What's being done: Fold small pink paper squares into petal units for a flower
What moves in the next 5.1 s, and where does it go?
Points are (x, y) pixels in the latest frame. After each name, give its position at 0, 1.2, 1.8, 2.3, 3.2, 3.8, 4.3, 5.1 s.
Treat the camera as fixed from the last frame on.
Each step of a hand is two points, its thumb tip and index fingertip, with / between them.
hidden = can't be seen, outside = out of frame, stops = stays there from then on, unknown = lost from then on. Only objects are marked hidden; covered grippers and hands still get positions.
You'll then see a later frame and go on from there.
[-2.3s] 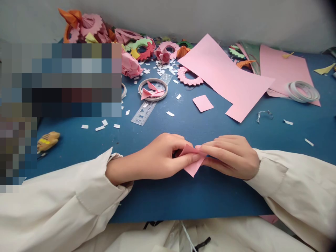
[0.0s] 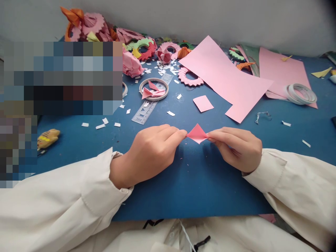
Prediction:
pink paper piece folded into a petal: (197, 134) (194, 145) stops
left hand: (176, 138)/(183, 138) (191, 143)/(193, 146) (189, 143)/(191, 144) (190, 143)/(192, 144) (193, 146)/(194, 147) (193, 145)/(194, 146) (188, 144)/(190, 144) (189, 173)/(195, 165)
right hand: (214, 138)/(206, 141) (200, 145)/(197, 147) (200, 146)/(194, 146) (199, 147)/(197, 149) (200, 146)/(199, 148) (200, 145)/(196, 147) (198, 147)/(194, 147) (196, 147)/(194, 148)

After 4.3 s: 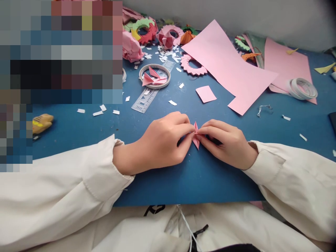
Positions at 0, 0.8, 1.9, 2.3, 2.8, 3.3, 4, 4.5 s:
left hand: (190, 133)/(192, 135) (191, 162)/(196, 155) (190, 147)/(192, 141) (198, 141)/(193, 142) (193, 136)/(192, 137) (194, 136)/(193, 137) (195, 137)/(194, 140) (190, 148)/(189, 148)
right hand: (200, 138)/(196, 138) (199, 137)/(196, 138) (206, 135)/(205, 136) (208, 136)/(204, 137) (205, 137)/(201, 136) (204, 137)/(200, 138) (202, 141)/(199, 140) (202, 140)/(200, 139)

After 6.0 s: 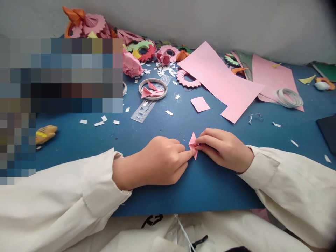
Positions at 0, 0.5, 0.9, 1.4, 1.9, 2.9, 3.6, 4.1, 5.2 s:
pink paper piece folded into a petal: (193, 145) (194, 145) (194, 145) (193, 145) (194, 146) (193, 146) (193, 146) (193, 146) (205, 150)
left hand: (186, 157)/(190, 156) (188, 157)/(189, 156) (188, 161)/(196, 155) (186, 159)/(193, 156) (188, 157)/(192, 155) (188, 157)/(191, 155) (187, 159)/(190, 157) (188, 158)/(184, 161) (197, 156)/(192, 166)
right hand: (200, 146)/(197, 147) (200, 147)/(199, 147) (205, 146)/(199, 145) (203, 148)/(200, 146) (201, 145)/(191, 137) (200, 145)/(196, 144) (194, 146)/(191, 144) (194, 145)/(192, 148) (205, 152)/(204, 152)

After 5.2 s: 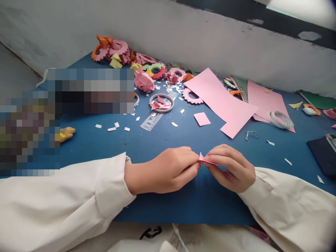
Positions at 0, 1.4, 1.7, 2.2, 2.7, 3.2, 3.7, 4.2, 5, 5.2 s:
pink paper piece folded into a petal: (205, 160) (200, 156) (204, 163) (202, 164) (204, 160) (204, 163) (203, 165) (201, 175) (201, 169) (200, 172)
left hand: (198, 166)/(193, 175) (198, 164)/(196, 180) (198, 171)/(196, 176) (197, 170)/(191, 175) (197, 168)/(194, 177) (197, 168)/(192, 176) (196, 171)/(185, 178) (199, 180)/(183, 183) (195, 171)/(182, 176) (193, 173)/(180, 179)
right hand: (205, 162)/(205, 162) (209, 183)/(196, 160) (207, 163)/(206, 165) (206, 162)/(203, 165) (202, 163)/(202, 166) (202, 165)/(204, 167) (205, 165)/(215, 171) (201, 177)/(211, 183) (202, 172)/(209, 179) (198, 180)/(204, 176)

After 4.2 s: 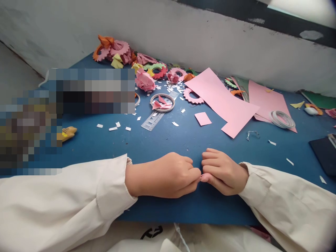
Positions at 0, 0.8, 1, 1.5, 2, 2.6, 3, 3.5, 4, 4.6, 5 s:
pink paper piece folded into a petal: (202, 176) (202, 169) (201, 172) (201, 168) (203, 148) (202, 148) (202, 145) (204, 152) (181, 128) (162, 106) (162, 106)
small pink paper square: (203, 119) (203, 119) (203, 119) (203, 119) (203, 119) (203, 119) (203, 119) (203, 119) (203, 120) (197, 136) (198, 154)
folded pink paper petal: (165, 106) (165, 106) (165, 106) (165, 106) (167, 108) (169, 110) (169, 108) (175, 116) stops
left hand: (200, 180)/(184, 183) (196, 171)/(183, 176) (194, 173)/(181, 179) (194, 169)/(181, 178) (181, 121)/(179, 118) (169, 111)/(169, 113) (170, 110)/(171, 111) (200, 157)/(198, 155) (177, 113)/(176, 104) (189, 137)/(197, 127) (188, 155)/(186, 158)
right hand: (202, 178)/(212, 183) (203, 172)/(210, 179) (199, 180)/(206, 176) (201, 168)/(210, 175) (203, 154)/(209, 162) (204, 152)/(208, 161) (203, 151)/(210, 160) (204, 154)/(205, 157) (202, 140)/(198, 126) (205, 152)/(199, 148) (201, 162)/(206, 157)

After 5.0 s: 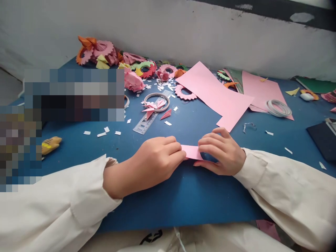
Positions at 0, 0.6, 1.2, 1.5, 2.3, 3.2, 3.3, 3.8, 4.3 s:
left hand: (182, 154)/(182, 158) (181, 153)/(178, 161) (175, 157)/(184, 156) (174, 156)/(185, 151) (179, 166)/(184, 151) (179, 152)/(185, 156) (179, 153)/(187, 156) (184, 165)/(184, 164) (183, 157)/(184, 157)
right hand: (197, 160)/(201, 154) (200, 153)/(199, 157) (196, 156)/(195, 153) (195, 156)/(195, 153) (194, 168)/(189, 155) (195, 165)/(194, 149) (198, 159)/(196, 152) (201, 164)/(198, 164) (198, 155)/(200, 161)

